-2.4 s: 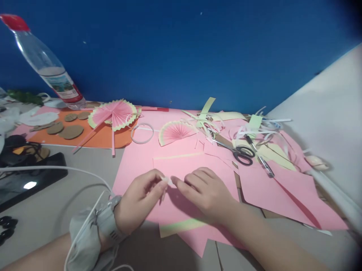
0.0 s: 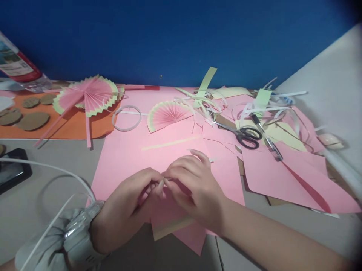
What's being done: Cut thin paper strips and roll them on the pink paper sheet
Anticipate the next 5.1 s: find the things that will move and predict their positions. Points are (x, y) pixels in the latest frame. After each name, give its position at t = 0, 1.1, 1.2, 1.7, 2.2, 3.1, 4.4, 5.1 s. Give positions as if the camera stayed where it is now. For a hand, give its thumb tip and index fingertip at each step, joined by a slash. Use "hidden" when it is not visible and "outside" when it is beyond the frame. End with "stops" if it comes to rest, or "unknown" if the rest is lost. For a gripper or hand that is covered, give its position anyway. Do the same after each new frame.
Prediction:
thin light green paper strip: (168, 181) (164, 179) (161, 175) (164, 180) (173, 166) (171, 190) (166, 220) (184, 239)
small pink paper sheet with green edge: (181, 185) (181, 185) (181, 185) (181, 185) (181, 185) (181, 185) (201, 234) (204, 235)
left hand: (162, 186)/(166, 191) (136, 201)/(144, 206) (136, 200)/(145, 205) (138, 188)/(143, 191) (131, 173)/(146, 177) (149, 192)/(152, 206) (143, 234)/(151, 221) (160, 241)/(166, 254)

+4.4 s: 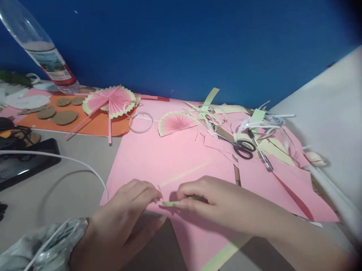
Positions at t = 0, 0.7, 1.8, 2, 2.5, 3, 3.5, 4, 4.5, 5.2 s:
thin light green paper strip: (174, 204) (189, 218) (179, 185) (177, 184) (178, 183) (177, 184) (178, 183) (175, 184) stops
left hand: (154, 216)/(162, 205) (169, 220)/(174, 229) (159, 232)/(172, 192) (159, 241)/(172, 195) (157, 241)/(170, 196) (158, 247)/(169, 199) (159, 245)/(169, 198) (160, 246)/(169, 198) (159, 244)/(166, 199) (157, 241)/(161, 192)
right hand: (178, 201)/(189, 218) (189, 198)/(192, 219) (174, 183)/(180, 196) (170, 182)/(173, 195) (170, 184)/(172, 196) (170, 184)/(173, 198) (168, 183)/(169, 197) (169, 183)/(168, 196) (169, 186)/(175, 196) (168, 186)/(177, 194)

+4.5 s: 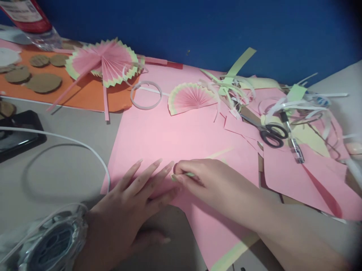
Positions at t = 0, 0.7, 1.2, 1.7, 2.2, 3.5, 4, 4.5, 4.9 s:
thin light green paper strip: (191, 175) (190, 175) (190, 175) (191, 175) (190, 175) hidden hidden (181, 175) (186, 177)
left hand: (169, 237)/(177, 189) (167, 233)/(171, 182) (167, 235)/(173, 185) (168, 231)/(175, 184) (168, 231)/(174, 183) (176, 239)/(173, 181) (173, 238)/(169, 184) (177, 241)/(176, 178) (175, 238)/(179, 180)

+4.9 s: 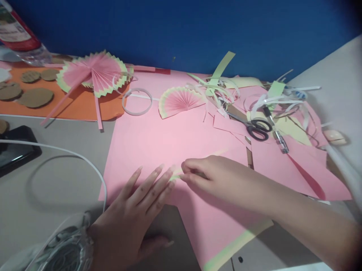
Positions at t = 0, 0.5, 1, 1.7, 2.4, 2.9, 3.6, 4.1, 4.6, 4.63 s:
thin light green paper strip: (180, 176) (189, 172) (190, 171) (186, 169) (190, 173) (179, 174) (186, 173) (186, 174) (189, 173) (189, 173)
left hand: (173, 236)/(173, 180) (173, 235)/(174, 183) (173, 235)/(173, 184) (174, 235)/(174, 182) (173, 236)/(174, 183) (174, 236)/(175, 183) (174, 236)/(173, 182) (175, 236)/(175, 181) (172, 222)/(167, 183) (172, 222)/(168, 182)
right hand: (187, 171)/(202, 184) (190, 171)/(196, 181) (190, 169)/(194, 175) (196, 158)/(195, 164) (183, 174)/(187, 177) (182, 171)/(188, 182) (183, 172)/(192, 181) (184, 172)/(193, 181) (189, 173)/(195, 181) (189, 173)/(194, 181)

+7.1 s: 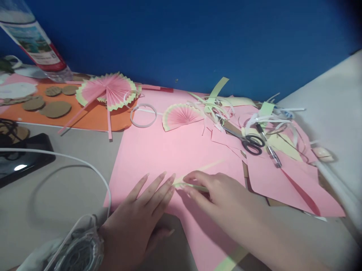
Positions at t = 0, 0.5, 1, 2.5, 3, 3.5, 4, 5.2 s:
thin light green paper strip: (195, 187) (196, 179) (195, 179) (194, 179) (194, 179) (196, 179) (202, 178) (198, 176)
left hand: (172, 226)/(177, 188) (173, 226)/(181, 192) (172, 226)/(178, 188) (177, 208)/(180, 184) (173, 208)/(177, 188) (176, 219)/(184, 181) (178, 222)/(183, 181) (181, 217)/(187, 180)
right hand: (190, 182)/(190, 189) (190, 178)/(197, 189) (192, 179)/(197, 188) (191, 181)/(192, 188) (190, 178)/(197, 189) (191, 178)/(201, 190) (197, 175)/(201, 182) (195, 175)/(202, 184)

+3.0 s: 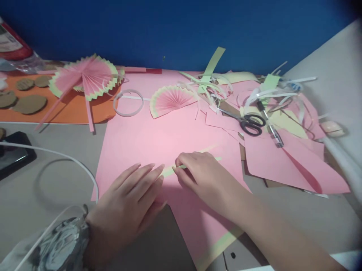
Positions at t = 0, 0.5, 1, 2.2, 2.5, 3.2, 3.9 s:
thin light green paper strip: (184, 166) (187, 166) (193, 165) (189, 163) (189, 163) (182, 164) (180, 165)
left hand: (162, 198)/(167, 177) (168, 207)/(174, 169) (170, 210)/(173, 169) (172, 205)/(178, 168) (174, 208)/(176, 167) (172, 212)/(173, 172) (173, 214)/(177, 172)
right hand: (180, 166)/(187, 176) (181, 166)/(191, 177) (188, 163)/(192, 169) (186, 162)/(193, 171) stops

